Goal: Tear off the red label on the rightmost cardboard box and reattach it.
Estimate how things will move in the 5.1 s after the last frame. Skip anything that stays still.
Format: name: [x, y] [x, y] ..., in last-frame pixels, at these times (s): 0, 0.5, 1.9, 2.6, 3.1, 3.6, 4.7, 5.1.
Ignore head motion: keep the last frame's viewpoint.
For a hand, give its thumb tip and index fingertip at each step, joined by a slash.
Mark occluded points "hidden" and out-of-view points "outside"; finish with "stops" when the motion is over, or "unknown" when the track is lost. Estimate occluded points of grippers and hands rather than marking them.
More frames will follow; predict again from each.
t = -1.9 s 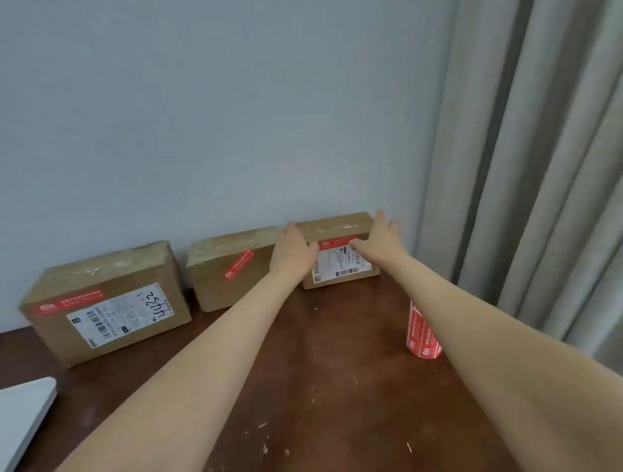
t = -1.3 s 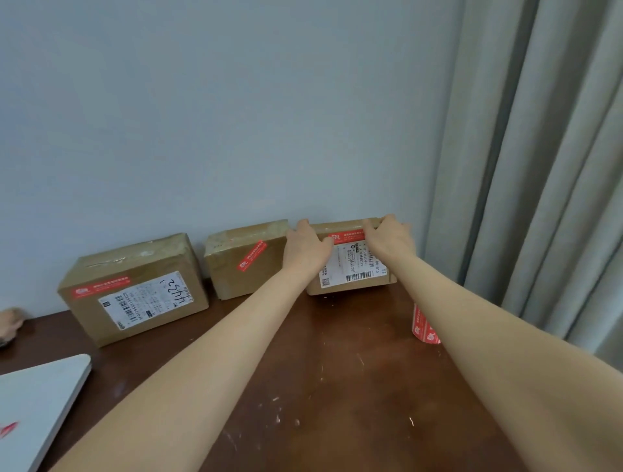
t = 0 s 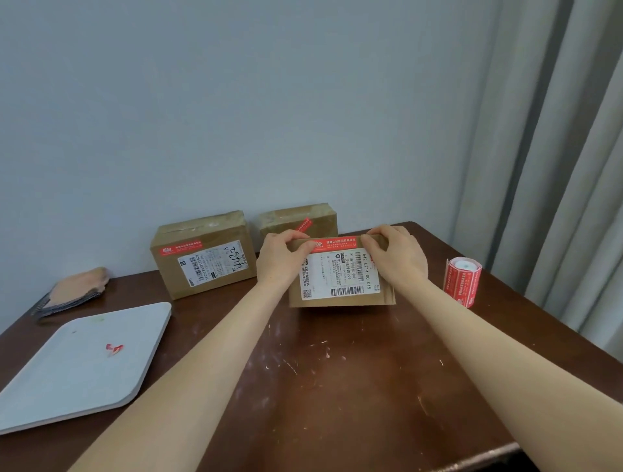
left hand: [314, 239]/[313, 237] [311, 235]/[313, 227] [310, 231]/[309, 229] [315, 232]/[311, 222] [320, 231]/[320, 234] [321, 234]/[318, 238] stops
right hand: [364, 234]/[368, 234] [356, 229]/[365, 232] [369, 227]/[368, 231] [376, 227]/[376, 230] stops

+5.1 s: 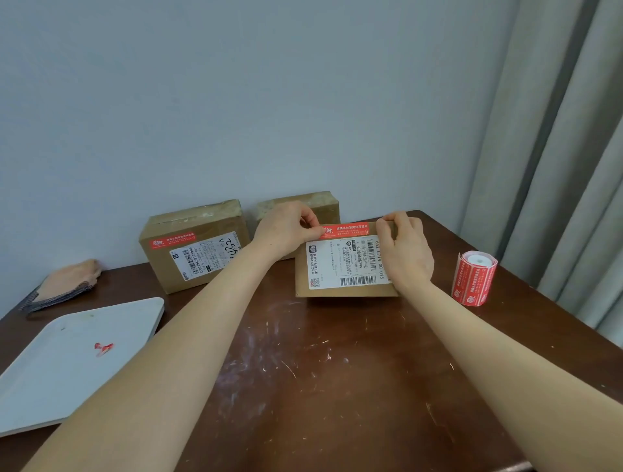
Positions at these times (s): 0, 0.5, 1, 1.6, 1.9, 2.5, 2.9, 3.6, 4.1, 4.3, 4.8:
cardboard box with white shipping label: [348, 259] [348, 259] [347, 259] [347, 259] [348, 260] [349, 263] [353, 277] [354, 291] stops
red label sticker: [345, 231] [345, 230] [345, 230] [346, 231] [347, 232] [343, 234] [338, 228] [343, 231] [344, 234] [343, 244] [340, 256]
left hand: [326, 229]/[318, 233] [321, 225]/[324, 222] [319, 223]/[319, 228] [323, 226]/[323, 234] [322, 226]/[324, 236] [319, 230]/[321, 239] [317, 229]/[318, 233] [321, 229]/[319, 236] [328, 231]/[324, 235] [326, 242]/[322, 246] [328, 250]/[325, 251]
right hand: [384, 220]/[383, 223] [380, 220]/[381, 222] [371, 225]/[380, 221] [372, 225]/[382, 220] [372, 226]/[382, 221] [384, 223]/[380, 224] [391, 231]/[386, 238] [362, 208]/[367, 227] [362, 227]/[369, 238] [359, 238]/[369, 246] [359, 253]/[374, 255]

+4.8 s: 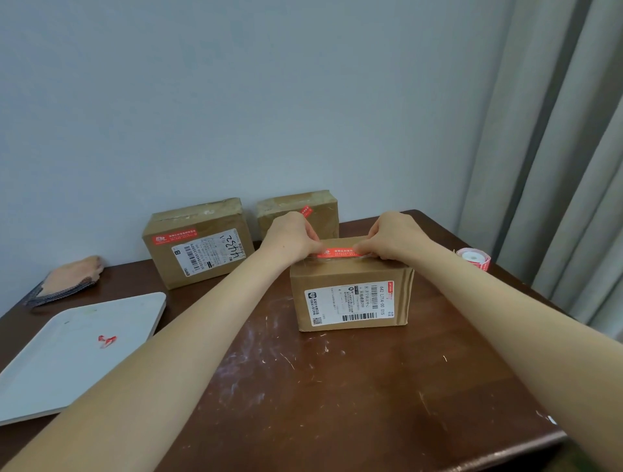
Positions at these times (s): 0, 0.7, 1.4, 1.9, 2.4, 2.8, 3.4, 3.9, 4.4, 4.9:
cardboard box with white shipping label: [351, 285] [351, 285] [351, 285] [351, 285] [351, 285] [351, 285] [351, 285] [351, 285] [351, 285] [343, 260]
red label sticker: [338, 252] [339, 257] [343, 257] [342, 256] [343, 257] [342, 255] [340, 256] [341, 256] [339, 255] [345, 268]
left hand: [326, 246]/[323, 248] [324, 254]/[317, 251] [341, 267]/[326, 245] [334, 284]/[323, 250] [337, 285]/[324, 250] [336, 282]/[323, 245] [332, 282]/[323, 251] [333, 280]/[322, 246] [316, 295]/[282, 253] [297, 225]/[287, 222]
right hand: [356, 250]/[371, 252] [359, 253]/[369, 254] [367, 247]/[356, 248] [363, 251]/[360, 251] [369, 245]/[359, 251] [369, 244]/[356, 242] [370, 250]/[355, 254] [370, 245]/[353, 245] [373, 280]/[414, 227] [393, 206]/[387, 229]

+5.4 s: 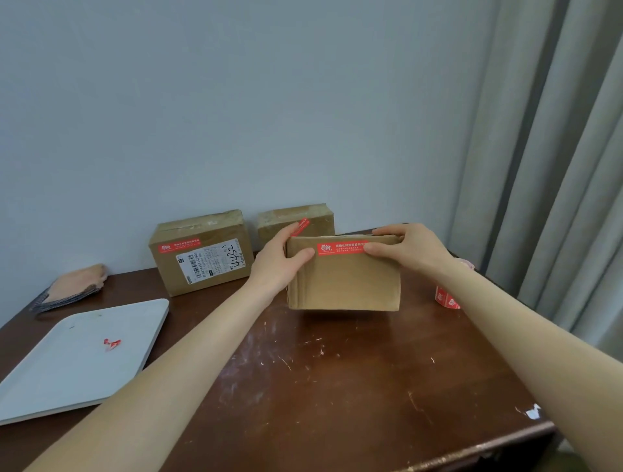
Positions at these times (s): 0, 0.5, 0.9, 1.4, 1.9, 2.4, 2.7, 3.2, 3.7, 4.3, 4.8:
left hand: [311, 245]/[299, 221] [308, 241]/[307, 231] [315, 247]/[316, 230] [319, 242]/[318, 235] [321, 243]/[318, 237] [326, 243]/[320, 240] [321, 244]/[315, 240] [320, 238]/[317, 241] [317, 236]/[316, 243] [317, 238]/[318, 245] [316, 240]/[319, 251]
right hand: [363, 244]/[372, 233] [362, 239]/[366, 242] [372, 235]/[371, 238] [375, 237]/[369, 237] [366, 240]/[369, 237] stops

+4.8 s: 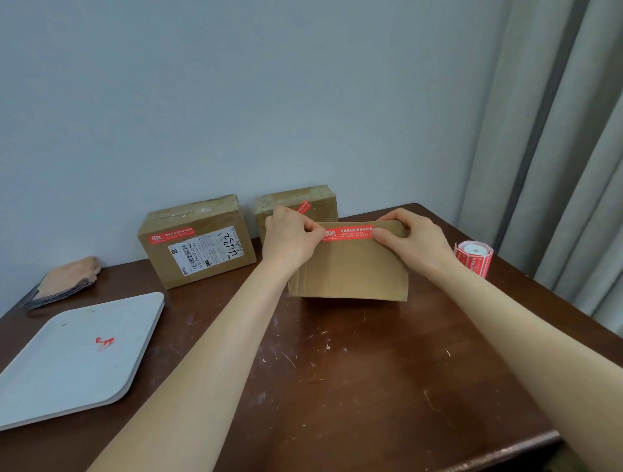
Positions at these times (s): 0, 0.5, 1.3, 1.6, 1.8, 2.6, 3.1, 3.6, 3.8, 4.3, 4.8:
red label sticker: [348, 234] [347, 234] [348, 235] [349, 234] [349, 234] [349, 235] [348, 236] [348, 237] [349, 237] [343, 236] [304, 205]
left hand: [319, 226]/[322, 239] [321, 227]/[319, 243] [320, 231]/[316, 244] [334, 233]/[325, 237] [336, 230]/[324, 235] [330, 227]/[330, 232] [334, 232]/[333, 236] [335, 233]/[334, 235] [335, 233]/[334, 236] [332, 233]/[332, 236] [303, 214]/[301, 213]
right hand: [374, 227]/[375, 224] [373, 227]/[376, 224] [373, 228]/[374, 225] [373, 228]/[374, 225] [373, 228]/[376, 224] [373, 228]/[375, 224] [374, 228]/[375, 225] [373, 229]/[376, 224] [373, 228]/[376, 224] [375, 231]/[375, 225] [396, 214]/[379, 228]

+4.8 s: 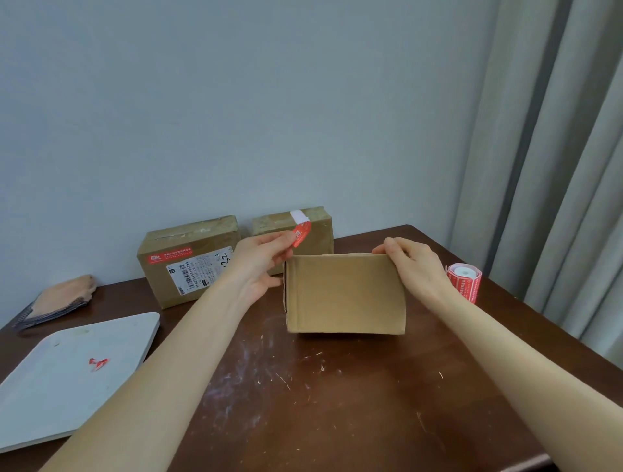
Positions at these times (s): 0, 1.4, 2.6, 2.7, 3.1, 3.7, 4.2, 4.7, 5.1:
red label sticker: [301, 229] [337, 253] [330, 273] [330, 273] [331, 273] [333, 274] [332, 274] stops
left hand: [300, 237]/[298, 236] [327, 253]/[320, 254] [313, 265]/[313, 269] [313, 265]/[313, 268] [306, 267]/[301, 260] [329, 293]/[311, 261] [325, 299]/[319, 269] [326, 295]/[310, 258] [328, 296]/[310, 260]
right hand: [389, 237]/[373, 251] [352, 250]/[354, 249] [347, 270]/[359, 273] [347, 271]/[359, 273] [357, 266]/[359, 270] [363, 265]/[347, 261] [365, 267]/[350, 270] [362, 263]/[350, 264] [354, 263]/[347, 262]

